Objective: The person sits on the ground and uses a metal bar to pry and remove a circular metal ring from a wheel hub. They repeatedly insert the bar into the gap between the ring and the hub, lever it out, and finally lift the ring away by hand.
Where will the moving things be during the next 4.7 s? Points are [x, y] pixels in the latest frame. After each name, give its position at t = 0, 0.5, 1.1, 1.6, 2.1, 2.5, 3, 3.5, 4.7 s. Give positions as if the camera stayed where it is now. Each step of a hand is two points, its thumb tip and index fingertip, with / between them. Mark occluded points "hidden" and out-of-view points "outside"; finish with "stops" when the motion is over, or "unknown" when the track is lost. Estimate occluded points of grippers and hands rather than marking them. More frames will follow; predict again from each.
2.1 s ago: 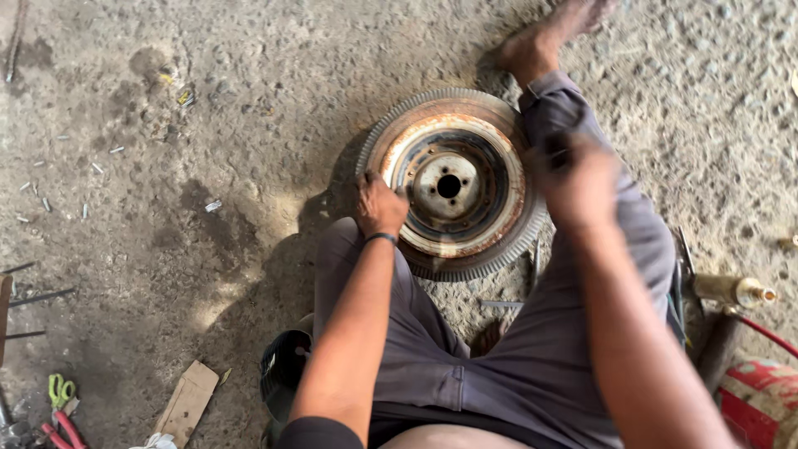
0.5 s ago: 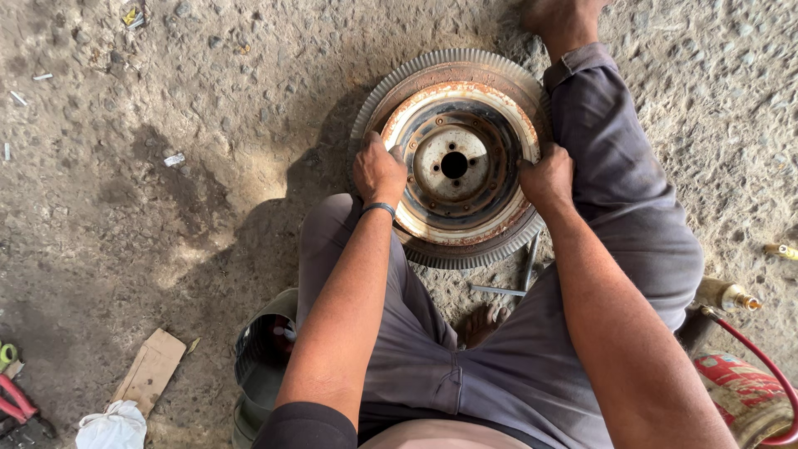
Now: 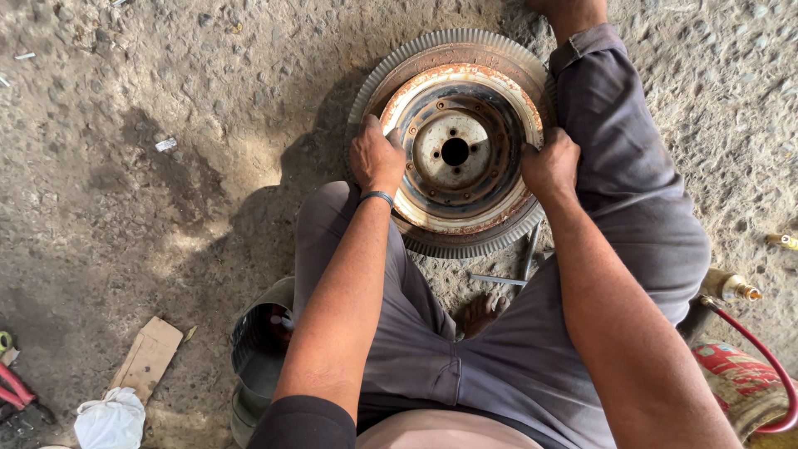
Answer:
left hand: [397, 128]/[380, 126] [398, 125]/[384, 137] [405, 121]/[384, 142] [409, 128]/[386, 141] [411, 120]/[391, 132] stops
right hand: [529, 144]/[543, 135] [530, 142]/[545, 134] [520, 132]/[536, 123] [530, 119]/[548, 107] [451, 101]/[465, 100] [461, 108]/[459, 109] [420, 123]/[431, 123] [422, 161]/[422, 148] [484, 116]/[489, 107]

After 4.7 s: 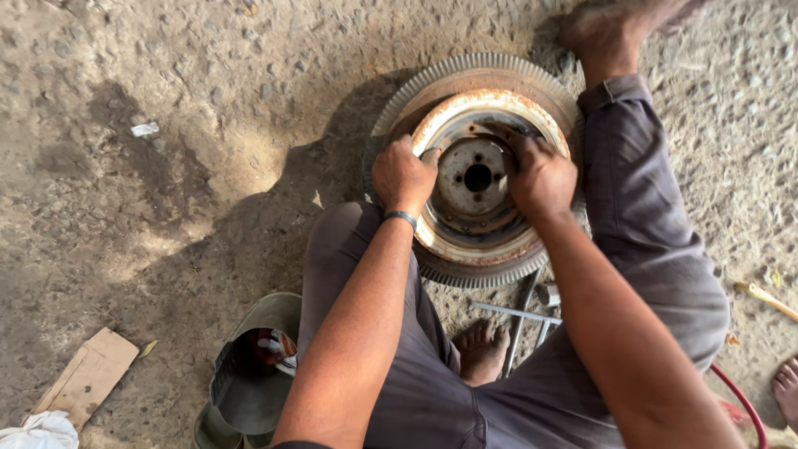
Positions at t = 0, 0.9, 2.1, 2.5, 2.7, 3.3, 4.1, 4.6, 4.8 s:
rusty white metal wheel rim ring: [487, 176] [486, 181] [475, 192] [465, 186] [459, 179] [490, 193] [490, 183] [494, 180] [496, 175]
handful of small rusty nuts and washers: hidden hidden outside [653, 301] [653, 277] hidden hidden hidden hidden
left hand: [440, 147]/[417, 148] [435, 153]/[413, 152] [441, 163]/[422, 150] [433, 167]/[402, 157] [429, 159]/[406, 140] [433, 167]/[409, 161] [437, 144]/[410, 152] [444, 132]/[405, 161] [446, 132]/[404, 162]
right hand: [517, 149]/[523, 141] [533, 169]/[527, 165] outside [666, 291]/[663, 285] [665, 283]/[682, 283] [563, 172]/[612, 152] [547, 178]/[581, 168] [547, 176]/[563, 169] [547, 170]/[562, 163]

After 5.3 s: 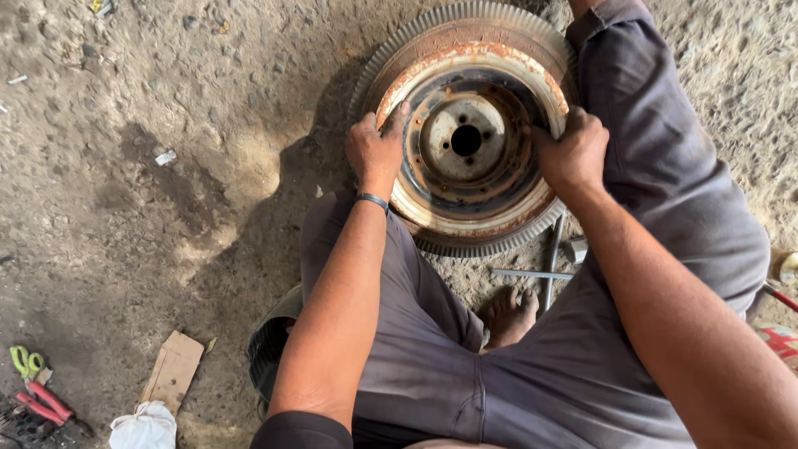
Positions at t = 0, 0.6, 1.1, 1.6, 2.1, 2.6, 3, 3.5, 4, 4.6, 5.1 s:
rusty white metal wheel rim ring: [473, 138] [475, 143] [476, 131] [475, 132] [471, 141] [476, 135] [471, 140] [476, 140] [483, 154] stops
left hand: [404, 106]/[380, 130] [413, 105]/[388, 133] [407, 112]/[392, 129] [414, 109]/[380, 107] [422, 116]/[394, 127] [423, 113]/[405, 119] [421, 115]/[395, 130] [427, 114]/[397, 134] [443, 128]/[413, 129] [438, 129]/[421, 126] [440, 126]/[417, 123]
right hand: [527, 124]/[548, 115] [532, 131]/[552, 121] [534, 121]/[550, 102] [538, 110]/[576, 78] [484, 175]/[480, 168] [442, 183]/[448, 172] [479, 141]/[467, 138] [504, 159]/[509, 158] [790, 169]/[783, 163] [768, 102]/[780, 89] [546, 129]/[583, 110]

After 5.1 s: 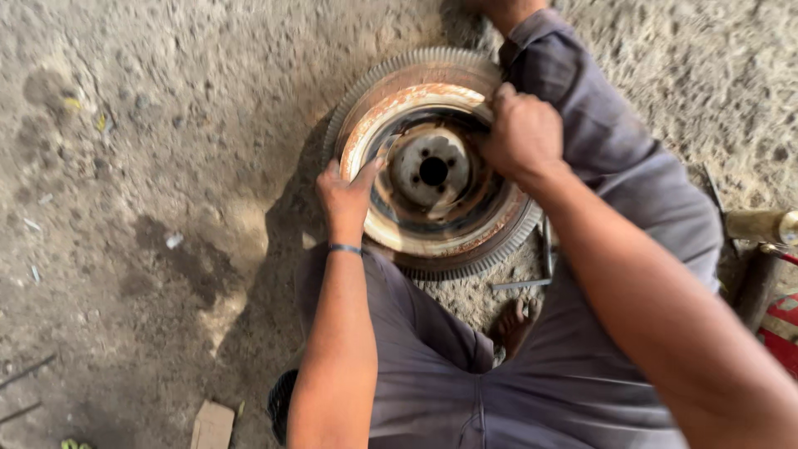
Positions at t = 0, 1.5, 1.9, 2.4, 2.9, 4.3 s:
rusty white metal wheel rim ring: [431, 170] [449, 201] [479, 151] [455, 163] [236, 214] [272, 235]
left hand: [380, 158]/[363, 160] [410, 254]/[398, 256] [392, 143]/[378, 130] [382, 207]/[382, 197] [255, 240]/[268, 229] [459, 257]/[453, 215]
right hand: [475, 133]/[503, 106] [479, 143]/[481, 122] [537, 163]/[542, 141] [518, 145]/[517, 142] [518, 138]/[515, 141] [497, 150]/[502, 156]

